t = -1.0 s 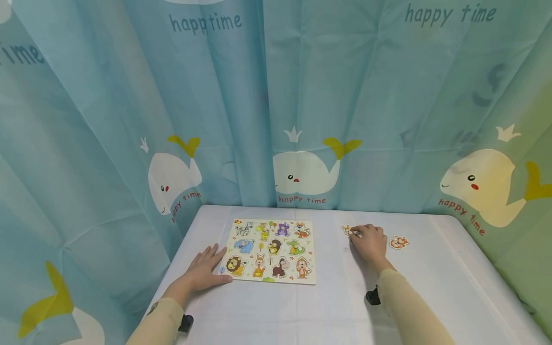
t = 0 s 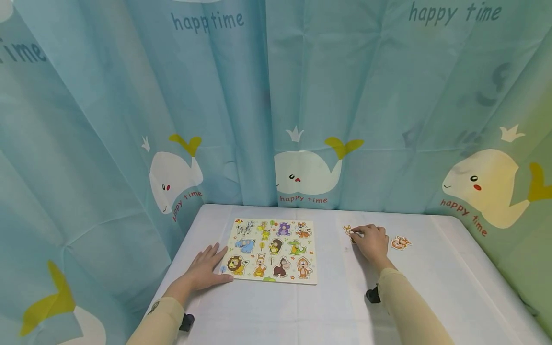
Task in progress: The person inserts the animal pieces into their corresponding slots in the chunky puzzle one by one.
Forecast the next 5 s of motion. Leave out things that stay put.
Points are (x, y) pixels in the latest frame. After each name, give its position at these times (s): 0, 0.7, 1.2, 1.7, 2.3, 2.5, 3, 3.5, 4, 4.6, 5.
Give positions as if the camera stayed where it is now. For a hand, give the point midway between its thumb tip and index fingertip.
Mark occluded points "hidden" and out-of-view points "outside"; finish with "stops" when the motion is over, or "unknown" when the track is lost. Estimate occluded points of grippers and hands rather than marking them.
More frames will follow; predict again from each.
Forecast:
orange kangaroo puzzle piece: (350, 233) (351, 233) (350, 234) (344, 231) (325, 228) (319, 229) (305, 235) (292, 244) (277, 251) (264, 261) (260, 265)
right hand: (354, 234) (353, 234) (354, 234) (347, 230) (327, 228) (321, 229) (307, 235) (292, 241) (277, 250) (264, 259) (261, 263)

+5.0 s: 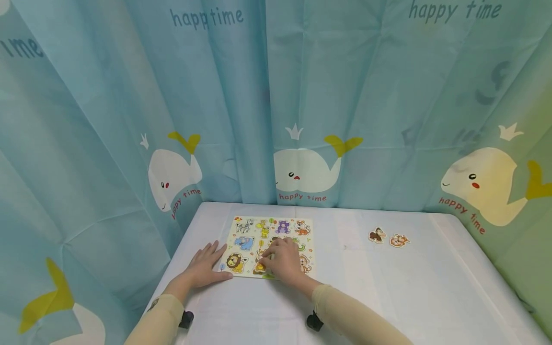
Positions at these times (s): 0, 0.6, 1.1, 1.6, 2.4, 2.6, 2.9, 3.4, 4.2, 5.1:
right hand: (260, 261) (258, 264) (257, 265) (258, 264) (258, 265) (258, 265) (258, 265) (259, 265) (301, 236) (357, 227)

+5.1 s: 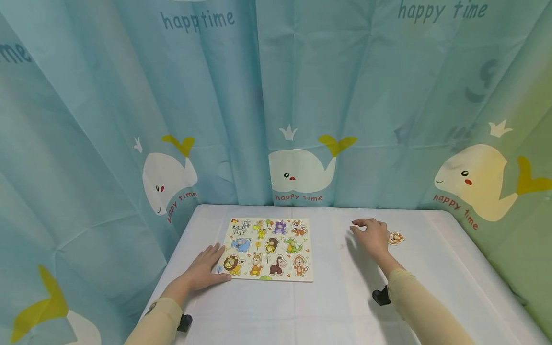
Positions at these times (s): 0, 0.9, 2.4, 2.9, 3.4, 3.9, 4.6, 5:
dark brown ostrich puzzle piece: hidden (372, 234) (372, 233) (371, 233) (361, 228) (347, 228) (318, 235) (307, 240)
right hand: (353, 226) (380, 232) (379, 234) (378, 234) (368, 227) (352, 227) (322, 234) (310, 240)

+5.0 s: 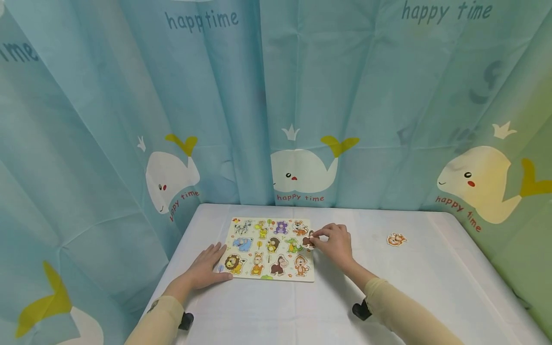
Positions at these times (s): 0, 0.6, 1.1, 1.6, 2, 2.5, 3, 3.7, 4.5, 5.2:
dark brown ostrich puzzle piece: (309, 241) (288, 258) (281, 265) stops
right hand: (312, 240) (291, 257) (283, 264) (281, 267) (280, 267) (279, 267) (279, 267) (279, 266) (280, 267) (303, 246)

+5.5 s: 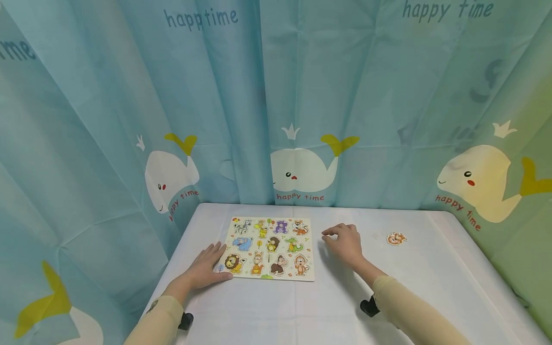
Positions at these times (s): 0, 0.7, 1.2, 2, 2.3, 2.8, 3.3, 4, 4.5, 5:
light brown monkey puzzle piece: (397, 239) (397, 239) (397, 239) (395, 238) (396, 239) (390, 237) (389, 238) (389, 239) (386, 239) (366, 233)
right hand: (324, 237) (371, 231) (398, 237) (401, 239) (401, 239) (396, 241) (393, 242) (394, 241) (392, 241) (370, 234)

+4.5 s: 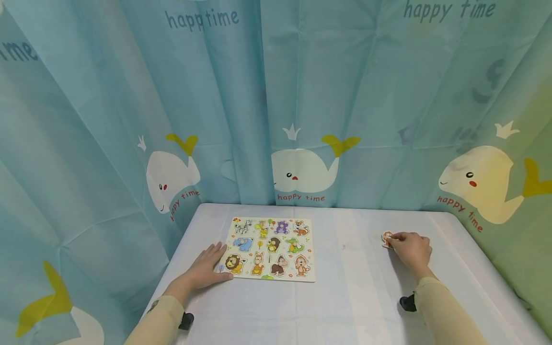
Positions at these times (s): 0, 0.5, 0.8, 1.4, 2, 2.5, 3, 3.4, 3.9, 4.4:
light brown monkey puzzle piece: (387, 240) (367, 234) (354, 234) (334, 239) (320, 248) (311, 256) (306, 262) (303, 264) stops
right hand: (393, 242) (371, 235) (357, 235) (336, 241) (321, 250) (313, 259) (307, 265) (303, 268) stops

